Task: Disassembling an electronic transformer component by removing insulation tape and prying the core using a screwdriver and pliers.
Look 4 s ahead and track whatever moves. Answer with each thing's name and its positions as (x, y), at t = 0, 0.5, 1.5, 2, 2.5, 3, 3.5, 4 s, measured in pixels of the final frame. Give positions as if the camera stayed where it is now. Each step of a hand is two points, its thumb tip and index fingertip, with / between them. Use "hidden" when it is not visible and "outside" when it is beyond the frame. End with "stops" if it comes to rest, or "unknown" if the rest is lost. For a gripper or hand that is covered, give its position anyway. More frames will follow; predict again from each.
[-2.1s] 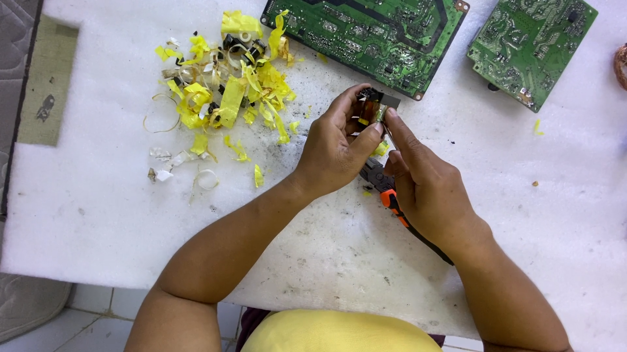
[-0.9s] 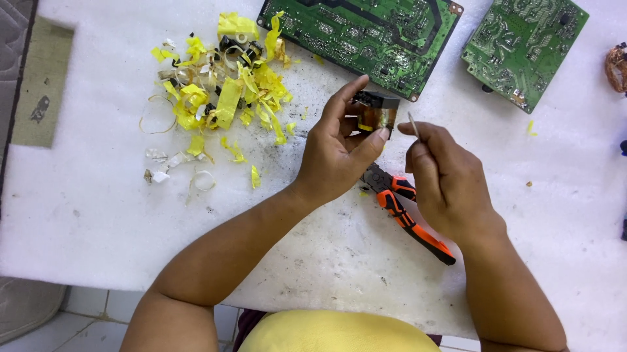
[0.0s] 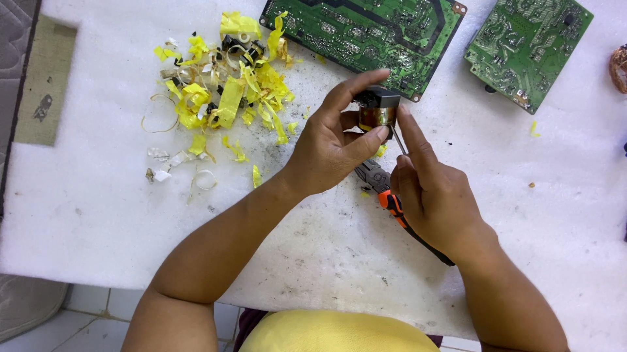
small transformer with yellow tape: (377, 110) (373, 114) (364, 111) (365, 96) (364, 93) (365, 104) (379, 113) (393, 100)
black and yellow screwdriver: (404, 151) (395, 148) (394, 132) (391, 121) (388, 109) (390, 117) (404, 99) hidden
copper foil strip: (378, 116) (373, 120) (366, 110) (365, 97) (363, 90) (367, 103) (384, 115) (402, 95)
left hand: (384, 130)/(384, 75) (382, 133)/(378, 94) (354, 75)/(375, 81) (331, 42)/(373, 71) (328, 41)/(370, 69) (333, 45)/(377, 78) (350, 70)/(383, 91) (391, 47)/(415, 62)
right hand: (405, 166)/(402, 114) (395, 161)/(394, 121) (399, 152)/(384, 107) (398, 121)/(382, 86) (392, 123)/(387, 86) (400, 131)/(390, 101) (409, 110)/(402, 83) (421, 118)/(412, 94)

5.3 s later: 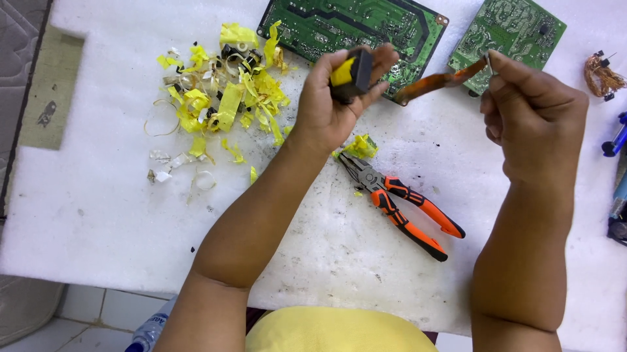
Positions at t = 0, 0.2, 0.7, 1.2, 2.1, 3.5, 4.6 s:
small transformer with yellow tape: (350, 75) (321, 43) (301, 4) (389, 80) (364, 98) (366, 126) (375, 127)
black and yellow screwdriver: (491, 70) (482, 113) (347, 151) (438, 141) (396, 159) stops
orange and black pliers: (389, 194) (389, 194) (389, 194) (389, 194) (399, 205) (460, 166) (413, 165)
copper foil strip: (441, 81) (428, 85) (313, 118) (229, 142) stops
left hand: (345, 50)/(366, 45) (289, 21)/(328, 16) (304, 32)/outside (404, 121)/(401, 34) (366, 129)/(380, 67) (355, 136)/(340, 74) (378, 146)/(357, 114)
right hand: (494, 80)/(490, 57) (482, 80)/(482, 54) (336, 124)/(323, 95) (430, 141)/(427, 122) (416, 239)/(419, 199) (453, 200)/(467, 166) (421, 203)/(430, 168)

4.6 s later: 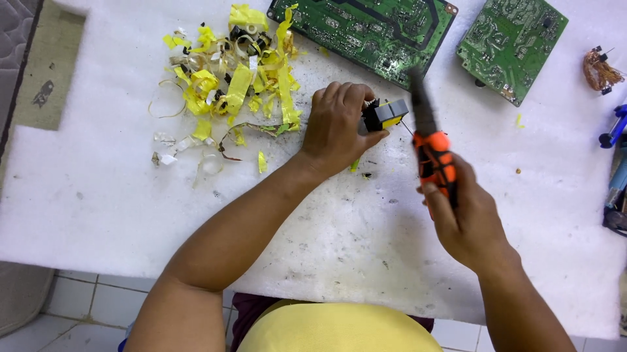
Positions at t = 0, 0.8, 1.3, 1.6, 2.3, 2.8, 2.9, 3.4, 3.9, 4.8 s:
small transformer with yellow tape: (385, 114) (380, 114) (375, 115) (376, 117) (382, 119) (383, 124) (384, 120) (369, 117) (381, 120) (387, 122)
orange and black pliers: (432, 147) (572, 145) (430, 135) (439, 127) (425, 130) (425, 130) (425, 130) (425, 133) (424, 139) (424, 139)
large black ferrite core piece: hidden hidden hidden hidden hidden hidden hidden hidden (365, 100) (284, 58)
left hand: (387, 135)/(368, 100) (372, 134)/(364, 108) (362, 133)/(364, 102) (371, 134)/(374, 107) (374, 124)/(382, 106) (366, 137)/(387, 88) (367, 132)/(383, 88) (349, 130)/(371, 93) (362, 126)/(368, 82) (389, 148)/(380, 91)
right hand: (432, 190)/(440, 156) (533, 206)/(570, 167) (433, 176)/(442, 143) (437, 170)/(460, 126) (394, 126)/(391, 104) (399, 113)/(396, 102) (403, 110)/(400, 101) (421, 179)/(444, 123) (379, 138)/(384, 100) (383, 143)/(409, 97)

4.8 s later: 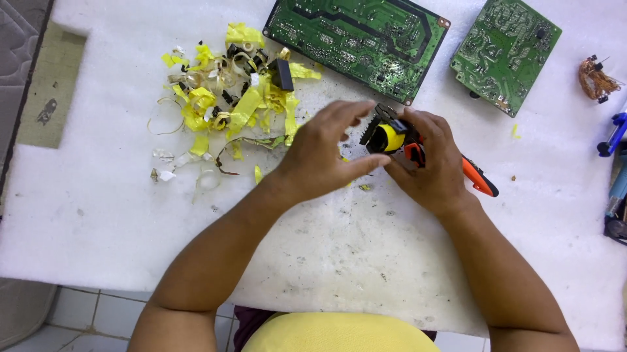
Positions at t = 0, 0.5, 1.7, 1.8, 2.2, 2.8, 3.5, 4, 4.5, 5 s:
small transformer with yellow tape: (385, 135) (373, 149) (353, 139) (353, 139) (355, 137) (357, 119) (362, 117) (360, 116) (364, 117) (366, 117)
orange and black pliers: (421, 153) (421, 153) (436, 129) (436, 129) (448, 135) (403, 122) (496, 141) (474, 138) (497, 142) (445, 126)
left hand: (386, 161)/(376, 106) (373, 161)/(384, 121) (346, 116)/(326, 112) (349, 114)/(340, 105) (330, 145)/(355, 142) (357, 138)/(355, 101) (363, 133)/(327, 59) (360, 131)/(322, 56) (359, 133)/(329, 59) (362, 136)/(358, 71)
right hand: (381, 155)/(405, 111) (387, 161)/(386, 134) (443, 149)/(456, 146) (446, 151)/(458, 149) (472, 148)/(464, 152) (432, 169)/(412, 138) (488, 200)/(508, 159) (473, 188)/(500, 147) (483, 191)/(501, 148) (453, 162)/(463, 134)

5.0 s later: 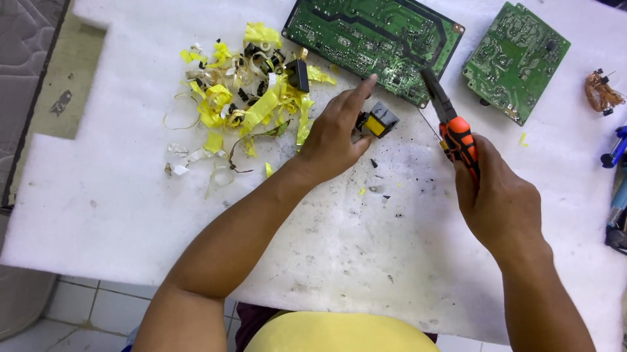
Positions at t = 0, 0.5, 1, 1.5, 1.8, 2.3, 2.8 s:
small transformer with yellow tape: (378, 121) (381, 135) (380, 135) (347, 83) (318, 59) (360, 105) (379, 127)
small black ferrite core fragment: hidden hidden (397, 136) (387, 116) (345, 125) (275, 140) (275, 140)
left hand: (373, 139)/(373, 76) (377, 148)/(383, 116) (373, 143)/(383, 116) (356, 104)/(339, 74) (329, 71)/(320, 55) (370, 119)/(366, 99) (384, 141)/(388, 120)
right hand: (462, 168)/(473, 141) (430, 162)/(451, 127) (394, 146)/(396, 126) (382, 132)/(384, 121) (323, 127)/(317, 109) (458, 170)/(475, 138) (442, 183)/(471, 135)

